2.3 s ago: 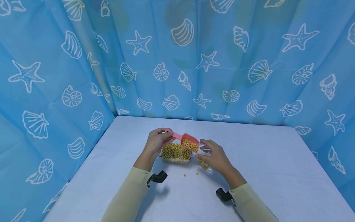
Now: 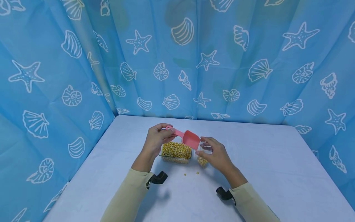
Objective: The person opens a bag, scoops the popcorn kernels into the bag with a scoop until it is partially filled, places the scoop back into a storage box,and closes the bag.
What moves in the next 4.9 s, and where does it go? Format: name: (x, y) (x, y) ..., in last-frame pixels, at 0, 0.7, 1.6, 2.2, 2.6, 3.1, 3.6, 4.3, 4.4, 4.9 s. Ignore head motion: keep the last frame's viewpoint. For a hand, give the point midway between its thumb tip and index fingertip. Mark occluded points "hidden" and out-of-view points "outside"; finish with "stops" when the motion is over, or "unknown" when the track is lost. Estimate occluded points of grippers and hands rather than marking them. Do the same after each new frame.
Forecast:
pink plastic scoop: (190, 139) (190, 141) (187, 137) (169, 137) (170, 142) (175, 144) (176, 145) (176, 144) (176, 144) (175, 140)
left hand: (176, 127) (177, 128) (173, 125) (156, 125) (160, 129) (165, 133) stops

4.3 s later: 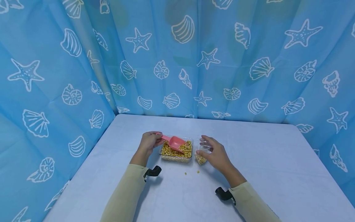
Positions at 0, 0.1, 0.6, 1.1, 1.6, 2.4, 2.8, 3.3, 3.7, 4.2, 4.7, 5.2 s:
pink plastic scoop: (176, 143) (176, 143) (176, 139) (180, 135) (185, 135) (188, 137) (189, 137) (189, 138) (189, 138) (189, 137) (189, 138) (174, 135)
left hand: (165, 132) (165, 132) (164, 132) (165, 127) (169, 125) (172, 126) (173, 126) (173, 126) (174, 126) (174, 126) (174, 126) (162, 123)

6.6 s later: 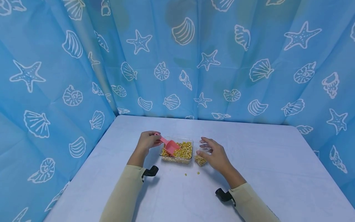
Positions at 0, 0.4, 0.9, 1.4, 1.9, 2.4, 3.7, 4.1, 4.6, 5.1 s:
pink plastic scoop: (171, 147) (172, 146) (174, 143) (176, 139) (181, 137) (187, 139) (190, 139) stops
left hand: (164, 133) (163, 134) (163, 134) (164, 133) (167, 129) (172, 129) (174, 127) stops

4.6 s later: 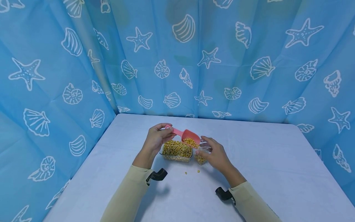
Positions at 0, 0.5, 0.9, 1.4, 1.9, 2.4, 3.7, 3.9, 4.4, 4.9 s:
pink plastic scoop: (190, 138) (191, 138) (191, 138) (191, 138) (174, 134) (166, 137) (172, 143) (172, 143) (174, 143) (177, 144)
left hand: (175, 126) (175, 126) (176, 125) (176, 125) (163, 122) (159, 122) (163, 130) (163, 131) (164, 131) (167, 132)

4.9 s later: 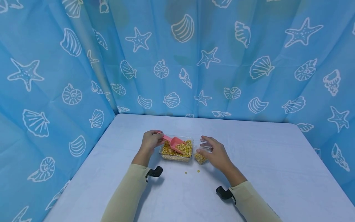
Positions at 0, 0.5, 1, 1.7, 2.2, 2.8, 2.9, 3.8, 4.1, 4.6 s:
pink plastic scoop: (176, 144) (176, 143) (175, 137) (184, 137) (186, 138) (186, 138) stops
left hand: (166, 132) (164, 131) (162, 129) (169, 127) (170, 126) (171, 126) stops

